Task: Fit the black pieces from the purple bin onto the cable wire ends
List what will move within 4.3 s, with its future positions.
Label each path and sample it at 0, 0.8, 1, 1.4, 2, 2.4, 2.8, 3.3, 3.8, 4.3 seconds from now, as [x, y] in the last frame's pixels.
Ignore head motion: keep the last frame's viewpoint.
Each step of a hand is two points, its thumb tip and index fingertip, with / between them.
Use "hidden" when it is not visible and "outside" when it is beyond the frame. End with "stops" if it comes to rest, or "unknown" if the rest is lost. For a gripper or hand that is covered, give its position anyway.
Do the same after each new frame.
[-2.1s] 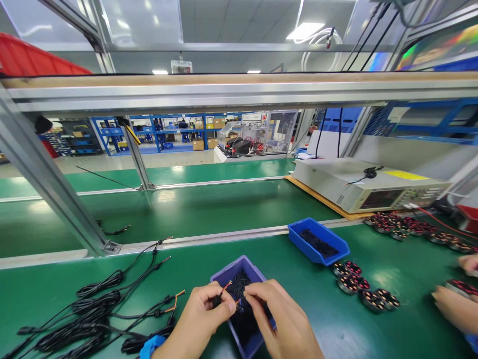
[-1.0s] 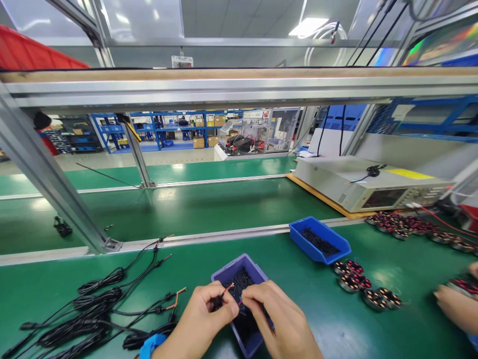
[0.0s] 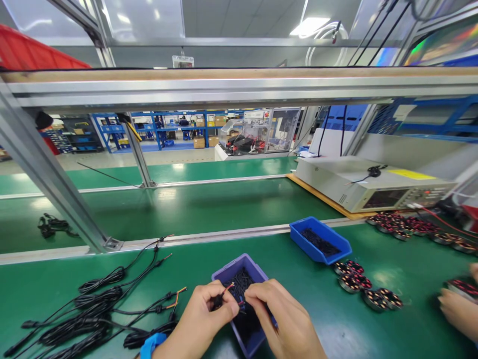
black bundled cable: [218, 300] [228, 303] [221, 306] [231, 310] [224, 320] [224, 320] [231, 314] [227, 318] [231, 321] [237, 326]
left hand: [240, 298]/[234, 314] [236, 292]/[237, 297] [227, 276]/[231, 288] [242, 296]/[236, 302] [239, 294]/[232, 302] [238, 293]/[232, 300] [239, 293]/[234, 306] [243, 297]/[233, 309] [242, 299]/[233, 312] [245, 306]/[237, 319]
right hand: [257, 293]/[246, 301] [242, 298]/[236, 302] [242, 299]/[237, 299] [244, 290]/[240, 306] [253, 289]/[248, 303] [251, 289]/[246, 303] [245, 291]/[240, 304] [251, 288]/[242, 299] [249, 296]/[232, 296] [249, 294]/[245, 293]

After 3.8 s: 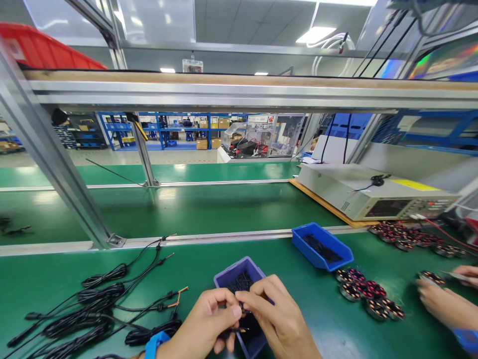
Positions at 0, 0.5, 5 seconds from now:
black bundled cable: [235, 321] [240, 327] [136, 221]
left hand: [245, 300]/[236, 313] [248, 307]/[239, 320] [177, 263]/[177, 275]
right hand: [253, 298]/[235, 297] [253, 296]/[248, 294] [247, 295]/[234, 298]

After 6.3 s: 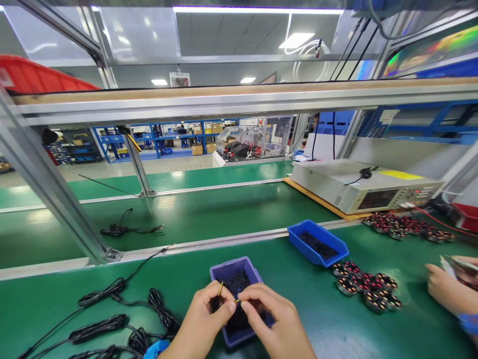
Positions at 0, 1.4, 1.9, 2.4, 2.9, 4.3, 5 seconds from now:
black bundled cable: [220, 302] [216, 304] [216, 303] [220, 302] [224, 303] [226, 311] [225, 315]
left hand: [236, 299]/[232, 308] [234, 307]/[231, 312] [233, 309]/[231, 313] [229, 300]/[236, 306] [229, 287]/[224, 296] [235, 304]/[227, 309] [235, 300]/[225, 313]
right hand: [245, 300]/[237, 302] [248, 295]/[239, 300] [250, 298]/[242, 305] [242, 300]/[238, 310] [238, 300]/[239, 312] [245, 291]/[241, 306] [243, 289]/[242, 304]

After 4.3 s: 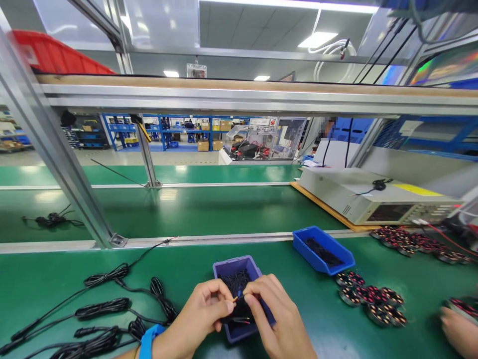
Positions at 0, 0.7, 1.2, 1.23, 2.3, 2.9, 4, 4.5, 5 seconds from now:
black bundled cable: [230, 307] [228, 311] [227, 308] [226, 308] [228, 314] [229, 315] [230, 319] [157, 269] [197, 201]
left hand: [240, 301]/[230, 305] [242, 298]/[229, 308] [243, 300]/[228, 308] [244, 300]/[228, 308] [241, 299]/[230, 308] [245, 303]/[232, 312] [230, 321]/[230, 308] [145, 203]/[139, 199] [223, 194]/[220, 189]
right hand: [250, 290]/[246, 304] [249, 288]/[247, 302] [248, 288]/[245, 303] [248, 289]/[245, 302] [249, 286]/[243, 294] [245, 288]/[243, 303] [241, 310]/[235, 316] [260, 283]/[252, 286] [240, 292]/[239, 290]

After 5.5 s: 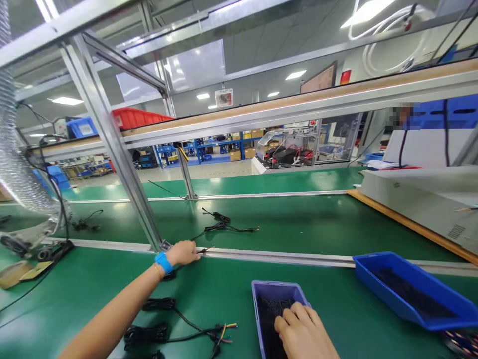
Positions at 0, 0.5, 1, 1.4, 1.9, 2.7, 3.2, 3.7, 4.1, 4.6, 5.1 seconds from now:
black bundled cable: [149, 334] [207, 328] [201, 292] [230, 301] [266, 313] [262, 316] [263, 315] [264, 317] stops
left hand: [203, 248]/[202, 242] [212, 334]/[214, 320] [205, 294]/[208, 293] [244, 301]/[246, 311] [286, 326]/[271, 331] [277, 326]/[266, 335] [277, 324]/[265, 335] [279, 326]/[265, 338] [280, 330]/[267, 341] [281, 327]/[268, 343] [278, 325]/[264, 338]
right hand: [287, 323]/[280, 337] [282, 322]/[273, 333] [286, 329]/[271, 333] [281, 324]/[271, 332] [287, 318]/[280, 332] [296, 321]/[288, 333] [292, 320]/[287, 334] [292, 319]/[292, 341] [291, 320]/[292, 341] [287, 318]/[290, 342] [291, 315]/[302, 347]

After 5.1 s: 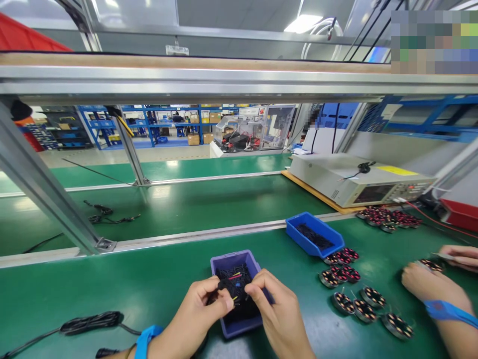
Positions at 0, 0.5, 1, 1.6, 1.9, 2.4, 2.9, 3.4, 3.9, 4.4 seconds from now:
black bundled cable: [223, 290] [225, 292] [220, 292] [225, 287] [232, 290] [236, 283] [237, 286] stops
left hand: [235, 292]/[223, 308] [238, 300]/[225, 314] [232, 285]/[224, 296] [224, 260]/[232, 268] [248, 263]/[244, 273] [247, 272]/[239, 281] [248, 276]/[240, 286] stops
right hand: [246, 279]/[254, 302] [243, 282]/[247, 302] [238, 292]/[234, 297] [237, 288]/[237, 290] [235, 278]/[233, 284] [262, 275]/[255, 279] [264, 275]/[261, 279] [265, 275]/[261, 279] [257, 278]/[253, 282] [261, 275]/[256, 278]

